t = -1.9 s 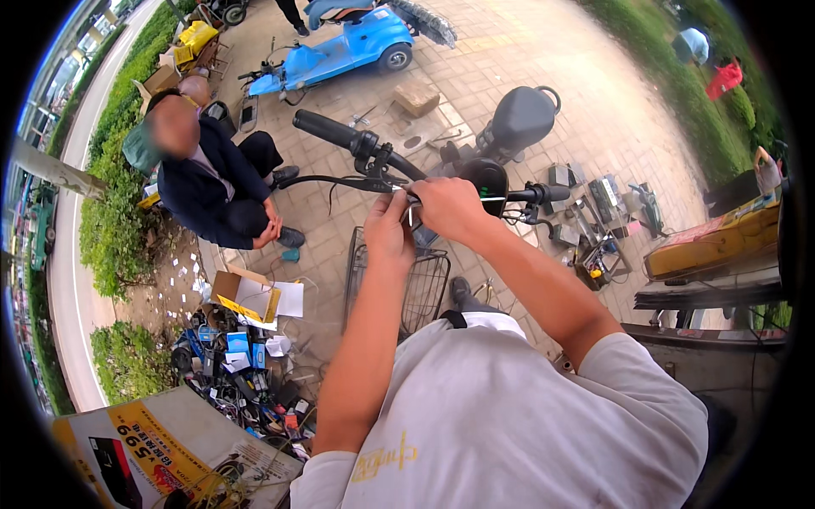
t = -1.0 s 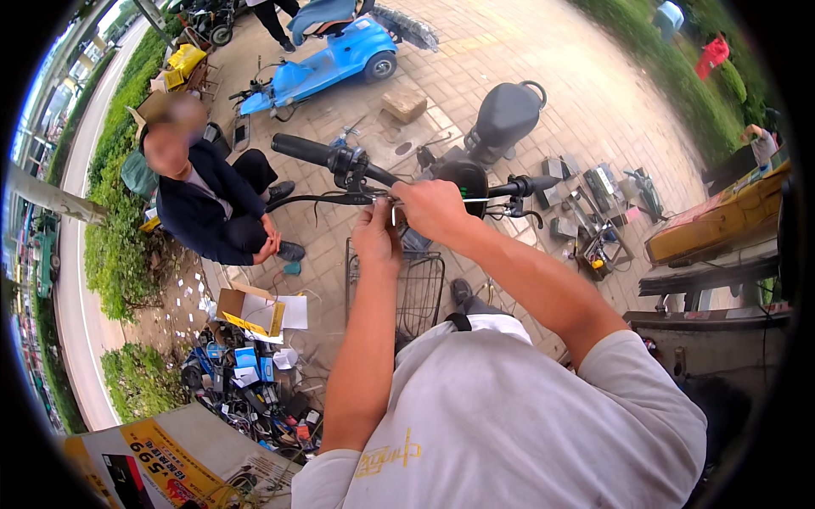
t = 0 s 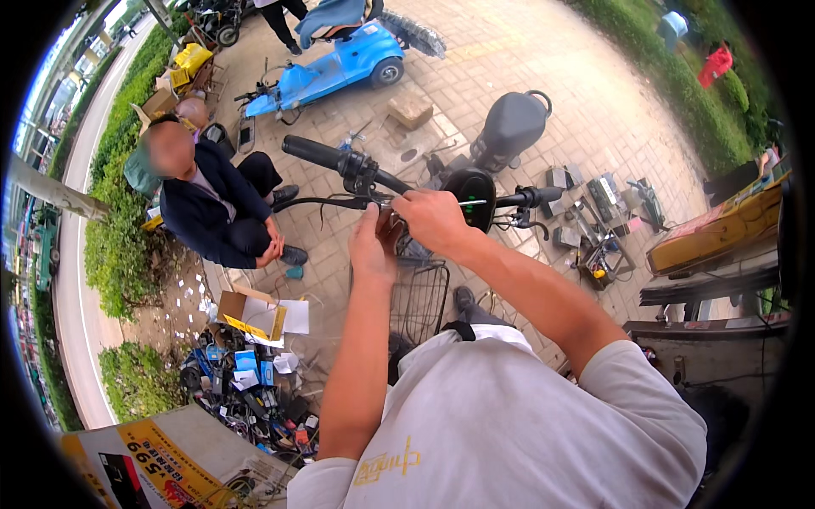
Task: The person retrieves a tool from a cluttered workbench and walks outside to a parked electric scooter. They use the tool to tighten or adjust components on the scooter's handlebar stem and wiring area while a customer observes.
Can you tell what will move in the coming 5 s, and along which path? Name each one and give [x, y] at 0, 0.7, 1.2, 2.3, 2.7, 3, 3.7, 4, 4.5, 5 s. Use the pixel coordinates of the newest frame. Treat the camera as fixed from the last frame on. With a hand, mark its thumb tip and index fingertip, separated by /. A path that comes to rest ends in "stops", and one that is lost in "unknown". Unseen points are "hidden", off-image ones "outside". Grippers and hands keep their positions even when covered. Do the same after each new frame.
thin black scooter cable: [386, 204] [389, 209] [393, 209] [430, 269] [433, 267] [451, 258] [393, 282] [410, 278] [421, 252] [424, 228]
white cigarette: hidden hidden hidden [472, 305] [457, 306] [480, 297] [439, 292] [452, 290] [449, 271] [436, 245]
left hand: [372, 207]/[382, 205] [362, 201]/[368, 202] [318, 209]/[329, 212] [431, 272]/[438, 270] [410, 247]/[410, 238] [429, 240]/[423, 233] [423, 243]/[415, 237] [430, 241]/[417, 233] [428, 241]/[424, 227] [430, 242]/[428, 227]
right hand: [407, 216]/[405, 211] [412, 219]/[413, 216] [401, 216]/[409, 204] [458, 302]/[446, 295] [450, 303]/[447, 294] [461, 294]/[458, 290] [434, 287]/[431, 278] [441, 285]/[442, 277] [446, 264]/[445, 253] [438, 235]/[437, 227]

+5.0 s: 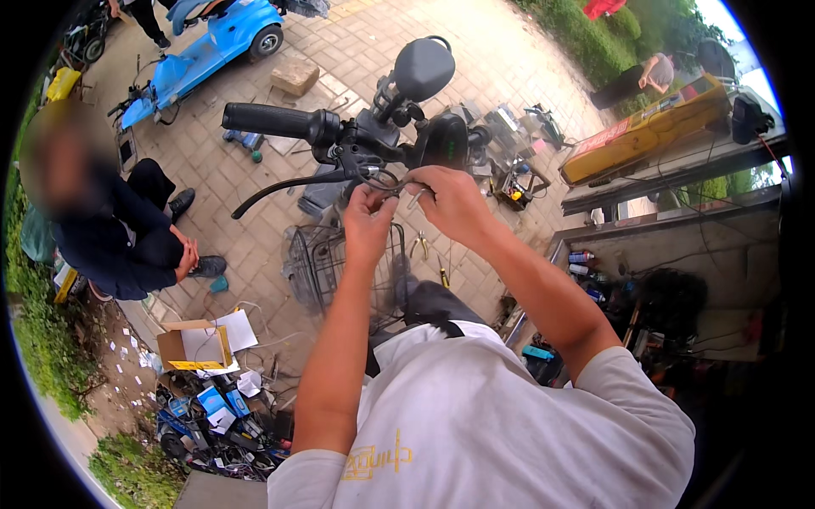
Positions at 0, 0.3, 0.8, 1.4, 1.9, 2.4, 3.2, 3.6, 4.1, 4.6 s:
thin black scooter cable: [388, 186] [387, 184] [379, 178] [397, 197] [372, 202] [371, 199] [377, 200] [382, 212] [382, 204] [384, 216]
white cigarette: [415, 200] [410, 199] [403, 202] [407, 209] [399, 224] [379, 221] [380, 218] [388, 240] [391, 227] [400, 226]
left hand: [393, 200]/[385, 185] [395, 200]/[385, 182] [396, 201]/[386, 182] [396, 187]/[402, 188] [336, 207]/[342, 206] [359, 207]/[348, 200] [385, 202]/[375, 176] [384, 197]/[377, 189] [388, 204]/[391, 198] [372, 191]/[369, 183]
right hand: [416, 189]/[411, 180] [414, 190]/[408, 181] [411, 194]/[401, 185] [413, 206]/[405, 188] [390, 224]/[400, 196] [373, 224]/[384, 191] [378, 217]/[378, 195] [388, 236]/[396, 232] [396, 196]/[382, 201] [396, 207]/[397, 207]

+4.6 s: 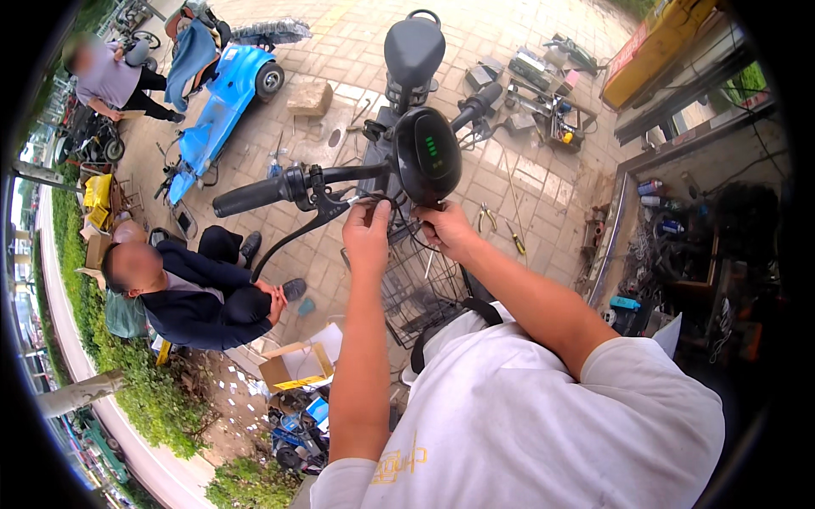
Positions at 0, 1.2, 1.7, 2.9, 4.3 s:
thin black scooter cable: [405, 223] [374, 198] [390, 189] [382, 175] [383, 183]
white cigarette: [427, 225] [372, 190] [402, 186] [392, 143] [391, 160]
right hand: [416, 209]/[418, 207] [379, 188]/[382, 180] [399, 172]/[400, 162] [391, 151]/[385, 143] [390, 162]/[385, 153]

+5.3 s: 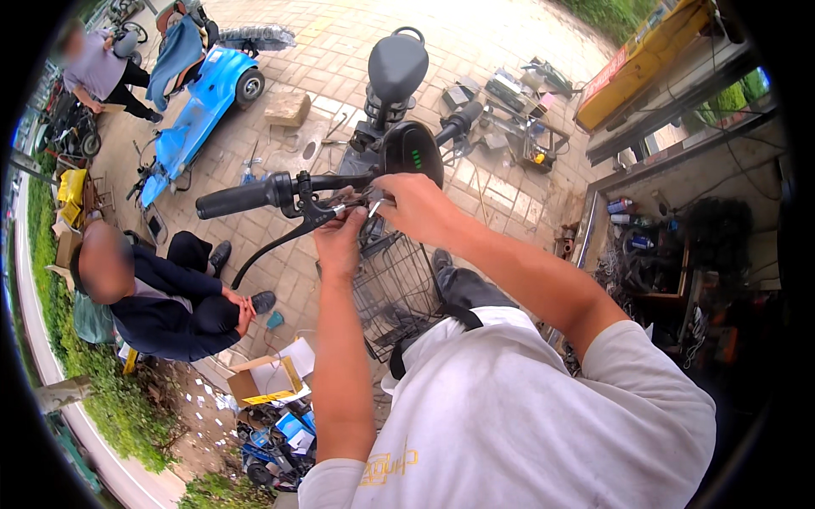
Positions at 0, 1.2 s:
thin black scooter cable: [360, 201] [396, 217]
white cigarette: [376, 207] [417, 236]
left hand: [364, 208]/[350, 187] [373, 197]/[370, 197]
right hand: [382, 208]/[375, 193] [413, 236]/[416, 242]

